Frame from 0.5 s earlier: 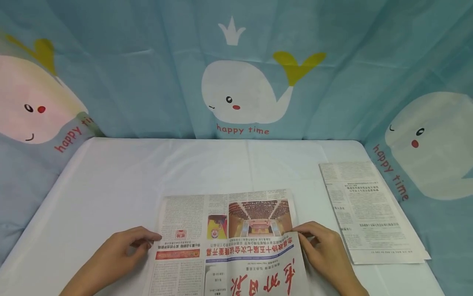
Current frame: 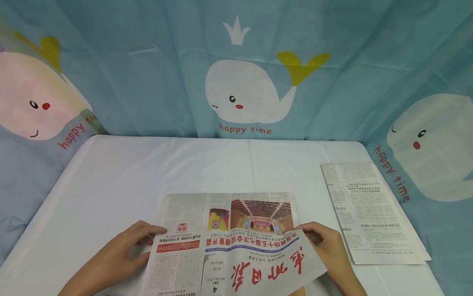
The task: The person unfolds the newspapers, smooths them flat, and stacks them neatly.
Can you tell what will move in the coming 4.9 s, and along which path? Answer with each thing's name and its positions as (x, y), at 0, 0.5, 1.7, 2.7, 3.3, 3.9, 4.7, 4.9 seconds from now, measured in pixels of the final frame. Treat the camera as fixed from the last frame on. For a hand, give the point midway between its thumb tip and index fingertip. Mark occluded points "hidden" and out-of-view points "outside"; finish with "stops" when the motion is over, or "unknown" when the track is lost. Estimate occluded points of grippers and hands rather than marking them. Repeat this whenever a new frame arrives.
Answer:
Chinese-language newspaper: (229, 243) (231, 244) (231, 247) (232, 239) (234, 234) (234, 225) (234, 215) (234, 214)
left hand: (152, 244) (155, 239) (150, 242) (156, 233) (155, 233) (158, 209) (168, 187) (171, 186)
right hand: (292, 237) (292, 237) (300, 238) (303, 229) (304, 229) (304, 212) (293, 185) (291, 184)

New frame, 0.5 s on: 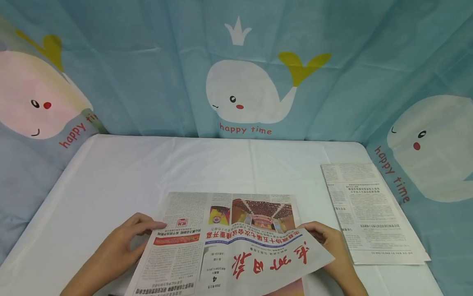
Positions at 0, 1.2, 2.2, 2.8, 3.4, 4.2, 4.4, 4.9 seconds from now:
Chinese-language newspaper: (231, 243) (231, 246) (232, 238) (234, 234) (234, 224) (234, 215) stops
left hand: (155, 238) (150, 241) (157, 232) (155, 232) (158, 208) (169, 186) (172, 185) (171, 194)
right hand: (292, 237) (300, 238) (303, 229) (303, 228) (304, 212) (293, 185) (291, 184) (289, 184)

